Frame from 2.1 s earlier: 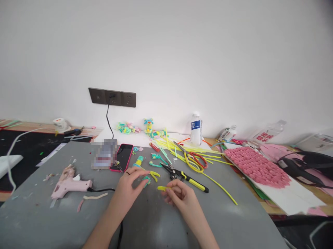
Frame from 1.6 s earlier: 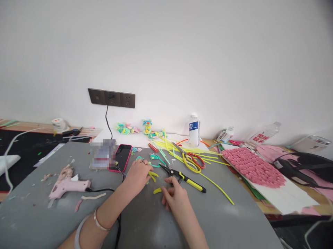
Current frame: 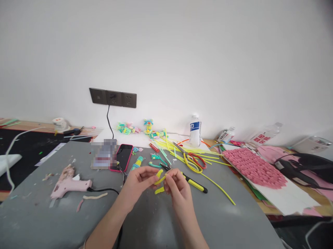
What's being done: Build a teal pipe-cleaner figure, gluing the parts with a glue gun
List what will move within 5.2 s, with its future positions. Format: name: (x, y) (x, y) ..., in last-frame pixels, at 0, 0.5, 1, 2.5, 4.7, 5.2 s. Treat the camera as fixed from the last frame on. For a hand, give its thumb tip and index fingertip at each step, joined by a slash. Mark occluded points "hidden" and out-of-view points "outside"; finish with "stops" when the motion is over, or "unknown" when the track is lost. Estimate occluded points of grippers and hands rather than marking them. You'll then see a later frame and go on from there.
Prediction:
folded yellow pipe-cleaner piece: (160, 177) (162, 178) (163, 181) (159, 198) (161, 192) (155, 191)
left hand: (161, 177)/(160, 174) (162, 182)/(158, 178) (163, 185)/(161, 183) (160, 199)/(156, 203) (135, 205)/(139, 195) (155, 189)/(154, 202)
right hand: (168, 174)/(167, 181) (168, 174)/(169, 182) (169, 175)/(168, 181) (162, 194)/(163, 198) (170, 187)/(169, 193) (157, 191)/(157, 191)

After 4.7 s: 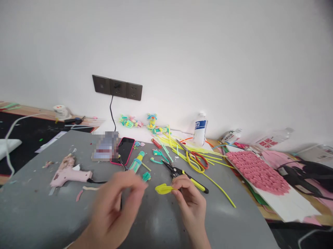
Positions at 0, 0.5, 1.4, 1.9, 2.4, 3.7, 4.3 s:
teal and yellow pipe-cleaner figure: (137, 163) (137, 163) (137, 163) (137, 163) (137, 163) (141, 157) (136, 164)
folded yellow pipe-cleaner piece: (164, 190) (157, 188) (155, 192) (159, 173) stops
black and yellow pliers: (178, 172) (178, 172) (178, 172) (178, 172) (178, 172) (180, 176) (192, 172)
left hand: (136, 201)/(141, 191) (158, 187)/(155, 198) (156, 190)/(153, 202) (131, 168)/(132, 168) (134, 166)/(131, 164) (143, 165)/(142, 163) (161, 176)/(161, 166)
right hand: (174, 186)/(172, 191) (159, 188)/(159, 188) (157, 190)/(157, 196) (165, 171)/(164, 173) (163, 170)/(161, 171) (178, 193)/(181, 192) (193, 187)/(194, 191)

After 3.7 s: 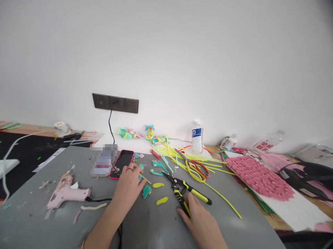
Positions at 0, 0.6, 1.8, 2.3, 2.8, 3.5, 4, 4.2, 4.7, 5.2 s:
pink glue gun: (66, 193) (66, 193) (63, 187) (66, 181) (150, 189) (188, 192) (184, 190) stops
teal and yellow pipe-cleaner figure: (140, 169) (136, 181) stops
black and yellow pliers: (181, 187) (192, 183) stops
left hand: (143, 178)/(142, 176) (162, 188)/(162, 178) (70, 196)/(83, 186) (72, 216)/(97, 204) (160, 242)/(175, 236) (148, 173)/(153, 171) (149, 177)/(154, 173) stops
right hand: (181, 207)/(184, 206) (195, 199)/(197, 203) (172, 195)/(172, 191) (159, 194)/(154, 198) (151, 210)/(141, 209) (186, 199)/(177, 195) (183, 198)/(175, 193) stops

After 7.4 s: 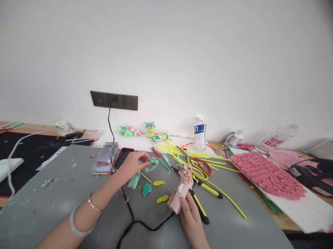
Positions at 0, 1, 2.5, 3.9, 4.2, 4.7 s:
pink glue gun: (183, 188) (182, 188) (182, 188) (182, 189) (183, 188) (189, 194)
teal and yellow pipe-cleaner figure: (134, 181) (134, 181) (134, 181) (134, 181) (134, 181) (137, 173)
curved teal pipe-cleaner piece with curled ends: (152, 168) (158, 169) (152, 169) (148, 178) stops
left hand: (150, 163)/(149, 163) (155, 171)/(156, 172) (156, 169)/(155, 168) (157, 160)/(154, 163) (153, 160)/(150, 163) (136, 180)/(133, 172)
right hand: (181, 196)/(172, 191) (182, 196)/(172, 191) (181, 196)/(172, 191) (182, 196)/(173, 190) (182, 197)/(173, 189) (182, 203)/(177, 202)

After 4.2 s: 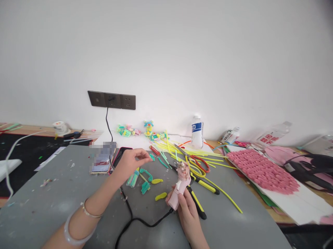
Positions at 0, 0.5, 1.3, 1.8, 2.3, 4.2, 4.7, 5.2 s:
pink glue gun: (181, 185) (186, 190) (167, 185) (167, 185) (167, 185) (66, 188) (69, 188) (69, 188)
teal and yellow pipe-cleaner figure: (133, 178) (135, 172) (136, 173) (137, 175) (137, 175) (130, 163) (125, 158) (130, 163)
curved teal pipe-cleaner piece with curled ends: (147, 173) (147, 173) (147, 173) (147, 173) (147, 173) (147, 173) (141, 173) (146, 165)
left hand: (151, 158)/(149, 161) (135, 178)/(132, 171) (133, 170)/(137, 175) (135, 173)/(139, 176) (135, 174)/(142, 176) (127, 167)/(129, 167) (122, 162)/(126, 164) (127, 163)/(132, 169)
right hand: (180, 194)/(172, 187) (180, 199)/(175, 199) (165, 195)/(162, 212) (164, 193)/(160, 212) (164, 194)/(161, 214) (110, 172)/(92, 169) (143, 179)/(142, 180) (150, 168)/(154, 171)

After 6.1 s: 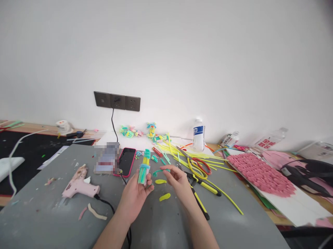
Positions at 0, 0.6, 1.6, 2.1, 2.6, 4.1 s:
teal and yellow pipe-cleaner figure: (145, 167) (147, 170) (152, 180) (152, 180) (150, 178) (150, 174)
curved teal pipe-cleaner piece with curled ends: (158, 172) (168, 162) (179, 168) (179, 166) (173, 168) (163, 183)
left hand: (141, 169)/(146, 173) (145, 169)/(148, 177) (147, 175)/(150, 185) (147, 175)/(149, 184) (145, 174)/(146, 185) (147, 178)/(153, 180)
right hand: (163, 170)/(160, 171) (169, 169)/(171, 168) (178, 166)/(178, 166) (174, 167)/(169, 153) (172, 170)/(172, 158) (156, 183)/(162, 180)

